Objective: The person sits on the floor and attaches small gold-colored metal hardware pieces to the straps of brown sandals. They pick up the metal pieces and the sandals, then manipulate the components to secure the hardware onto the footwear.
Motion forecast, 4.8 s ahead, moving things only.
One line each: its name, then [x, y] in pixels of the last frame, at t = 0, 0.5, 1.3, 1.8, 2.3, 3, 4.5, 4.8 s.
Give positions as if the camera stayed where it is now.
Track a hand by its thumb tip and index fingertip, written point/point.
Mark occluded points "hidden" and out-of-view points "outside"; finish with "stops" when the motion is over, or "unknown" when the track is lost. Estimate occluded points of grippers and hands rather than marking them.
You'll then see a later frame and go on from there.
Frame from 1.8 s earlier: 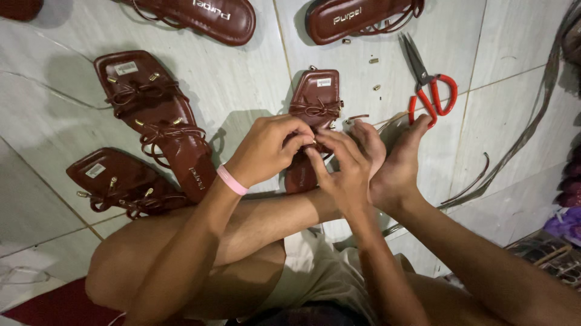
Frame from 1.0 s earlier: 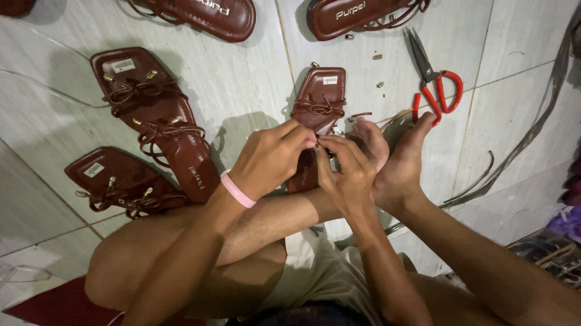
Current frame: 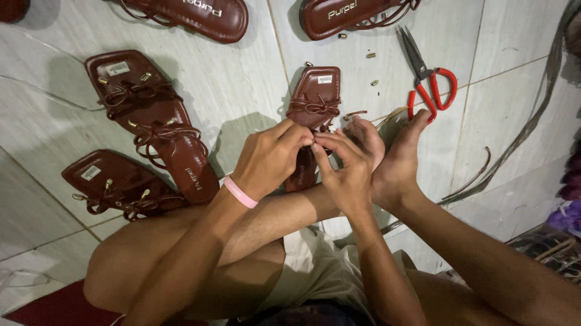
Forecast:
left hand: [304, 140]/[305, 138] [303, 142]/[306, 139] [305, 141]/[308, 142] [307, 141]/[306, 139] [312, 150]/[311, 141] [309, 144]/[311, 145] [309, 141]/[315, 143] [310, 141]/[316, 141]
right hand: [316, 147]/[318, 141] [320, 148]/[320, 141] [329, 147]/[324, 141] [318, 147]/[321, 136] [323, 150]/[327, 143] stops

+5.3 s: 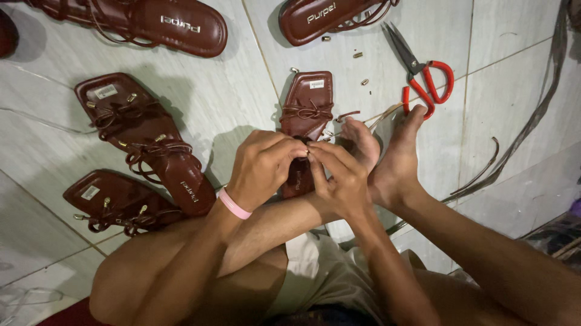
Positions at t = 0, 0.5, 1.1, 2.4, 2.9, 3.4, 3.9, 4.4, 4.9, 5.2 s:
left hand: [295, 150]/[301, 149] [296, 148]/[298, 153] [294, 152]/[294, 140] [295, 152]/[299, 149] [299, 151]/[301, 149] [295, 151]/[302, 149] [300, 151]/[301, 143] [300, 153]/[302, 135] [300, 148]/[303, 141] [303, 147]/[302, 142]

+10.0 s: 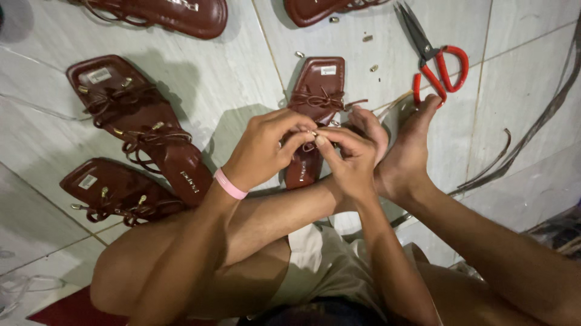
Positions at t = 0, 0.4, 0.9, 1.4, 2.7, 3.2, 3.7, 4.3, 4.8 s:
left hand: [309, 135]/[311, 126] [307, 133]/[310, 130] [299, 117]/[298, 107] [309, 133]/[311, 125] [281, 115]/[282, 104] [285, 124]/[286, 106] [306, 140]/[302, 131] [300, 137]/[301, 129] [303, 136]/[301, 131]

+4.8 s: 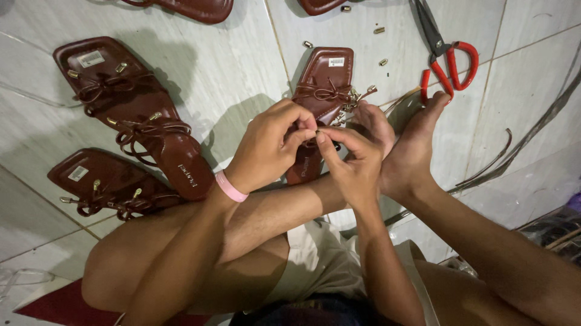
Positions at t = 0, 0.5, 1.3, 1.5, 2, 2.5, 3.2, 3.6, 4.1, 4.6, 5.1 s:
small gold metal end cap: [317, 131] [318, 131] [320, 133] [317, 138] [319, 141] [318, 146] [317, 150] [317, 153] [312, 148] [312, 145] [316, 146]
left hand: [310, 132]/[308, 126] [311, 134]/[310, 129] [307, 132]/[314, 127] [312, 146]/[315, 140] [313, 143]/[318, 136] [312, 147]/[317, 141] [311, 151]/[316, 145] [314, 155]/[316, 148] [306, 149]/[309, 143] [305, 148]/[305, 142] [311, 151]/[312, 144]
right hand: [320, 138]/[324, 131] [321, 136]/[322, 130] [319, 139]/[321, 129] [322, 144]/[321, 136] [321, 147]/[321, 139] [318, 151]/[320, 144] [318, 154]/[318, 147] [317, 156]/[318, 148] [317, 153]/[318, 142] [317, 148]/[318, 135] [316, 150]/[317, 137]

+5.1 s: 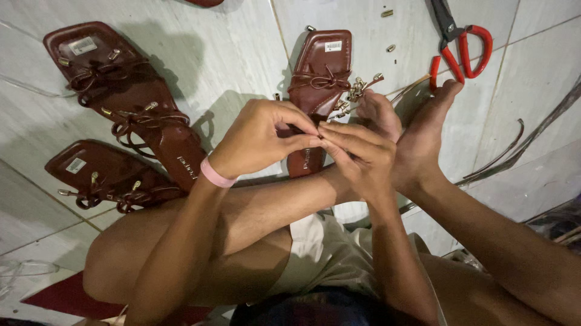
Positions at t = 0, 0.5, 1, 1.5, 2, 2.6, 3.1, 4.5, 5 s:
left hand: [316, 142]/[317, 135] [317, 129]/[322, 125] [316, 132]/[319, 129] [317, 133]/[318, 131] [314, 139]/[316, 136] [314, 137]/[316, 135] [314, 139]/[316, 137] [321, 146]/[322, 138] [324, 140]/[330, 130]
right hand: [321, 141]/[322, 127] [330, 135]/[331, 126] [326, 136]/[328, 131] [323, 136]/[326, 130] [320, 140]/[322, 133] [321, 141]/[322, 135] [321, 143]/[324, 137] [329, 142]/[330, 132] [331, 140]/[336, 129]

